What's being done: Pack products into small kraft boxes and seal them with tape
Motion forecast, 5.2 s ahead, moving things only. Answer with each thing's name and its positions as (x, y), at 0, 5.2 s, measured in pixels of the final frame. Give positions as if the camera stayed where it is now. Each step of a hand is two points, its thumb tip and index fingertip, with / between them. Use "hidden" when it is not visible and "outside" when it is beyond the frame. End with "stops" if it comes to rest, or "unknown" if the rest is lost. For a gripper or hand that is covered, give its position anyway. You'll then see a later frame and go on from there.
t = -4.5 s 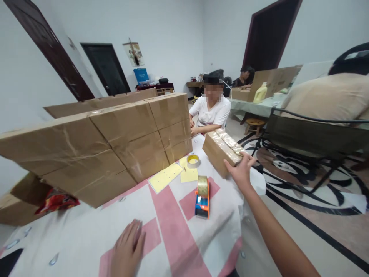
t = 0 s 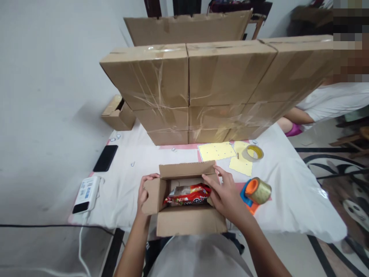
small kraft box: (187, 202) (198, 177)
blue and orange tape dispenser: (256, 194) (309, 238)
left hand: (147, 187)/(152, 180) (196, 217)/(202, 220)
right hand: (215, 189)/(204, 176) (350, 231)/(310, 233)

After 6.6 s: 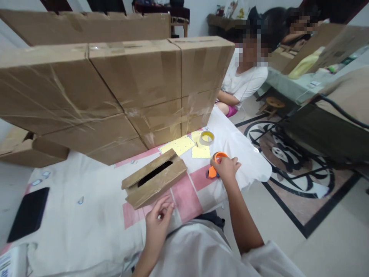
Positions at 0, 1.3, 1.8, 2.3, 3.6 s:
small kraft box: (156, 179) (156, 179) (156, 179) (156, 179) (145, 179)
blue and orange tape dispenser: (219, 165) (220, 171) (225, 171) stops
left hand: (172, 203)/(169, 197) (181, 201)/(176, 194) unknown
right hand: (211, 159)/(217, 165) (225, 169)/(227, 163) (201, 187)/(202, 170) (190, 185)/(190, 186) (155, 170)/(157, 170)

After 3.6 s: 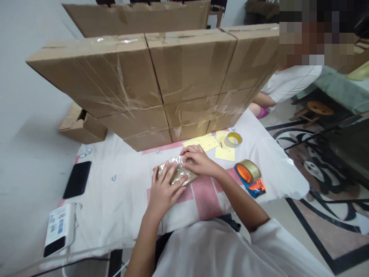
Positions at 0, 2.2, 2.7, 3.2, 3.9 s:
small kraft box: (175, 172) (177, 180) (212, 166) (267, 135) (258, 119)
right hand: (183, 165)/(185, 165) (197, 211)/(203, 171) (235, 204)/(248, 172) (268, 147)/(288, 140) (196, 167)/(192, 162)

